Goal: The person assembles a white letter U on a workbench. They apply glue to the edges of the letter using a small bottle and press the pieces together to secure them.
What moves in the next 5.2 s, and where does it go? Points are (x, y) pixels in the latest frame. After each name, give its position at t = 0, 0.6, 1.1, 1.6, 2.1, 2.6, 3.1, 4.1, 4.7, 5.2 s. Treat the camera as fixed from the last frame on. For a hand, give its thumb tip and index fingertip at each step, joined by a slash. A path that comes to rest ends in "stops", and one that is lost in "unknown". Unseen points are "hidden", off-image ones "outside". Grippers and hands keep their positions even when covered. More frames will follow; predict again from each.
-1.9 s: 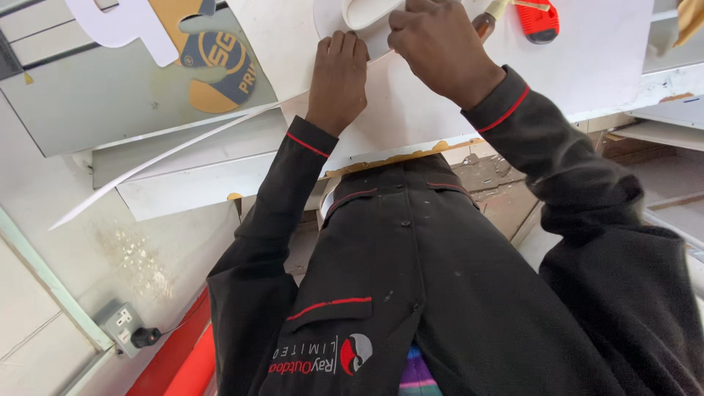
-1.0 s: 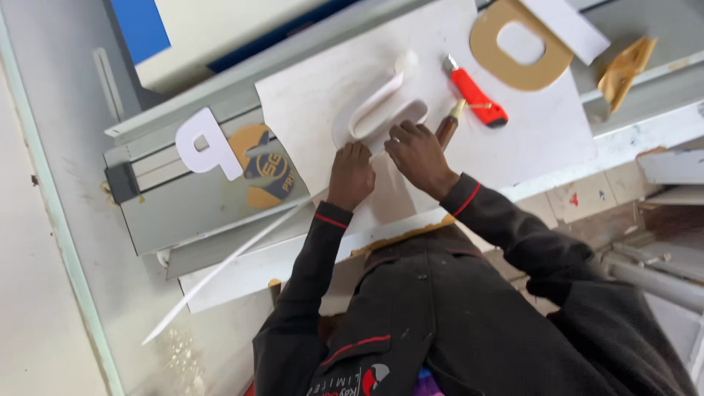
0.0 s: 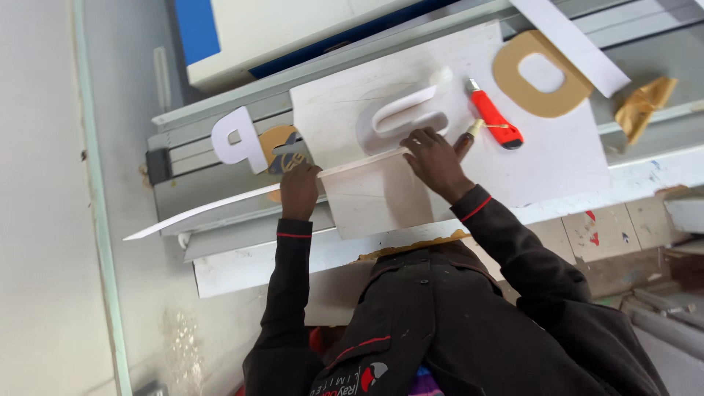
red utility knife: (494, 117) (491, 111) (548, 127) outside (445, 237) (350, 305) (355, 309) (420, 118) (445, 31) outside
left hand: (317, 178)/(323, 173) (354, 181)/(334, 155) (518, 199)/(509, 201) outside (445, 258)/(449, 251) (345, 314)/(353, 315) (358, 324)/(364, 329) (424, 131)/(420, 140) (438, 44)/(435, 46) outside
right hand: (403, 160)/(401, 148) (498, 151)/(518, 126) (565, 144)/(565, 130) outside (439, 255)/(446, 245) (347, 312)/(352, 320) (355, 326)/(363, 329) (419, 132)/(421, 144) (442, 42)/(442, 52) outside

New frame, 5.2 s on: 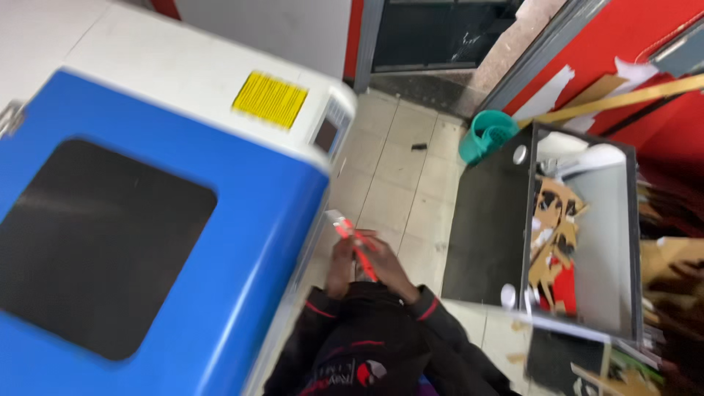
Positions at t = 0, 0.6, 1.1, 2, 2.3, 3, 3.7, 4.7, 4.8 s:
red utility knife: (354, 244) (378, 148) (307, 107) (190, 70) (168, 62) (146, 46) (148, 50) (180, 80) (183, 78)
left hand: (358, 232)/(358, 240) (378, 125)/(388, 145) (305, 106)/(314, 106) (183, 62)/(197, 62) (162, 54)/(181, 62) (139, 36)/(160, 40) (140, 41)/(160, 45) (169, 70)/(187, 74) (177, 69)/(197, 72)
right hand: (355, 245)/(351, 247) (380, 146)/(382, 164) (310, 88)/(306, 107) outside outside outside outside outside outside

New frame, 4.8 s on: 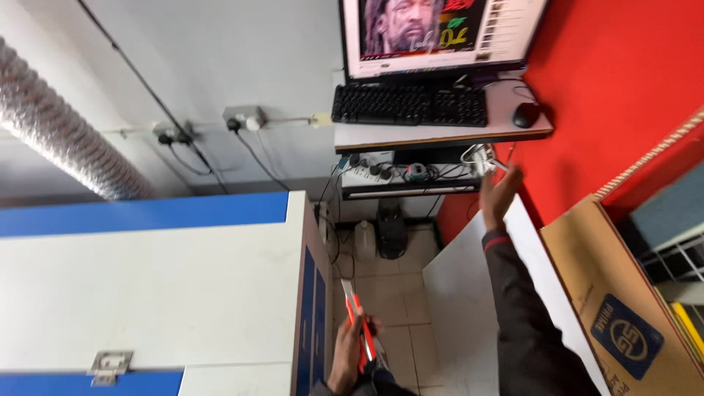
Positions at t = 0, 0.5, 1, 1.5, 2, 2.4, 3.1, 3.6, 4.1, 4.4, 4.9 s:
red utility knife: (357, 321) (348, 389) outside outside outside outside outside outside outside outside outside
left hand: (360, 315)/(376, 326) (343, 376)/(353, 380) outside outside outside outside outside outside outside outside unknown
right hand: (493, 163)/(515, 154) outside outside outside outside outside outside outside outside outside outside

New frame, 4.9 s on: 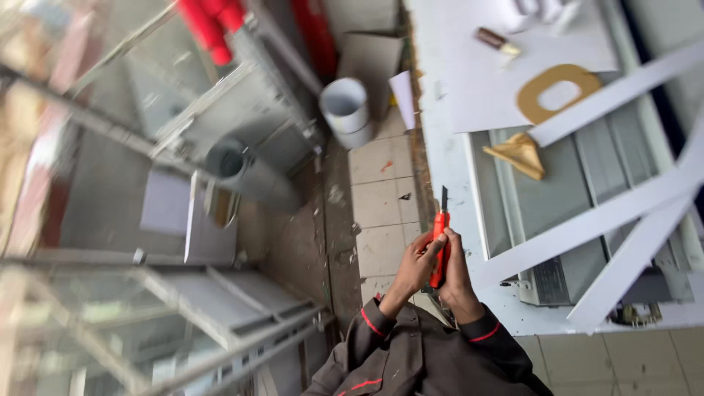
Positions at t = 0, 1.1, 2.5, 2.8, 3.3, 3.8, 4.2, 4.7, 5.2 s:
white letter U with long edging strip: (530, 11) (530, 11) outside outside outside outside outside outside outside
red utility knife: (440, 242) (519, 125) stops
left hand: (445, 238)/(446, 248) (428, 87)/(431, 89) (456, 13)/(468, 18) (433, 18)/(457, 19) outside/(451, 5) (457, 10)/(465, 20) (462, 7)/(464, 14) (468, 16)/(470, 19) (464, 25)/(467, 25)
right hand: (453, 224)/(438, 235) (496, 117)/(525, 112) outside outside outside (515, 0)/outside (515, 4)/outside outside outside

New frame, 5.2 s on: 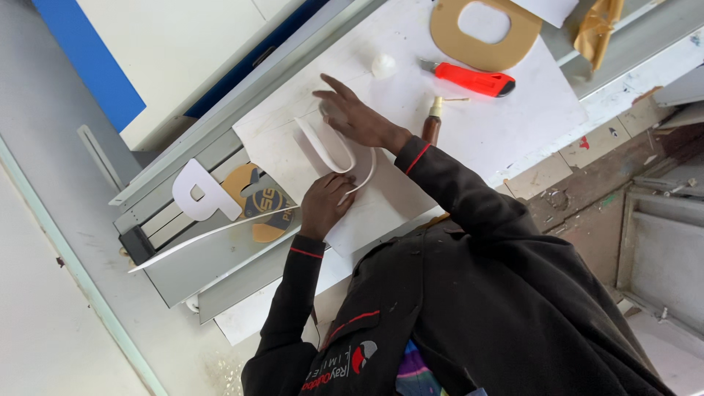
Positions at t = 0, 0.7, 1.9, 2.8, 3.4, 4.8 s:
white letter U with long edging strip: (333, 152) (335, 141) (337, 140) (334, 142) (339, 147) (353, 143)
small white glue bottle: (383, 65) (383, 65) (383, 65) (383, 65) (386, 95) (361, 157)
right hand: (320, 122)/(304, 94) (353, 130)/(344, 110) (357, 132)/(343, 106) (362, 113)/(376, 102) (372, 117)/(390, 97) (342, 163)/(359, 155)

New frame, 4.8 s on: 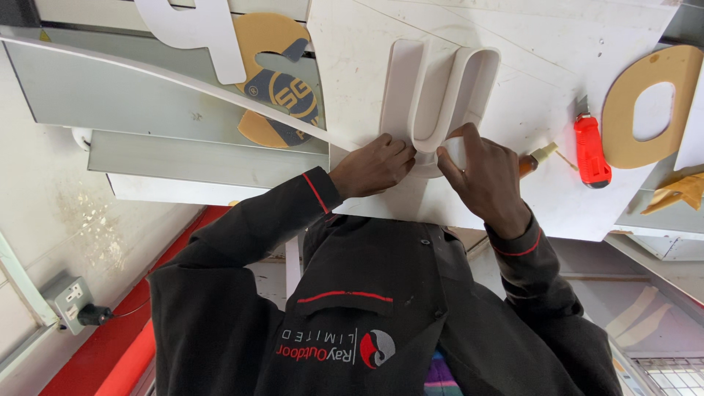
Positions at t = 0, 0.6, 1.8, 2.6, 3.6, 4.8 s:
small white glue bottle: (454, 152) (459, 149) (568, 119) (564, 111) stops
brown spray bottle with cream nozzle: (529, 163) (529, 163) (529, 163) (509, 172) (539, 121) (477, 119)
right hand: (438, 149)/(455, 149) (443, 149)/(460, 150) (560, 147)/(610, 141) (540, 146)/(494, 172) (539, 142)/(563, 133) (441, 180)/(442, 186)

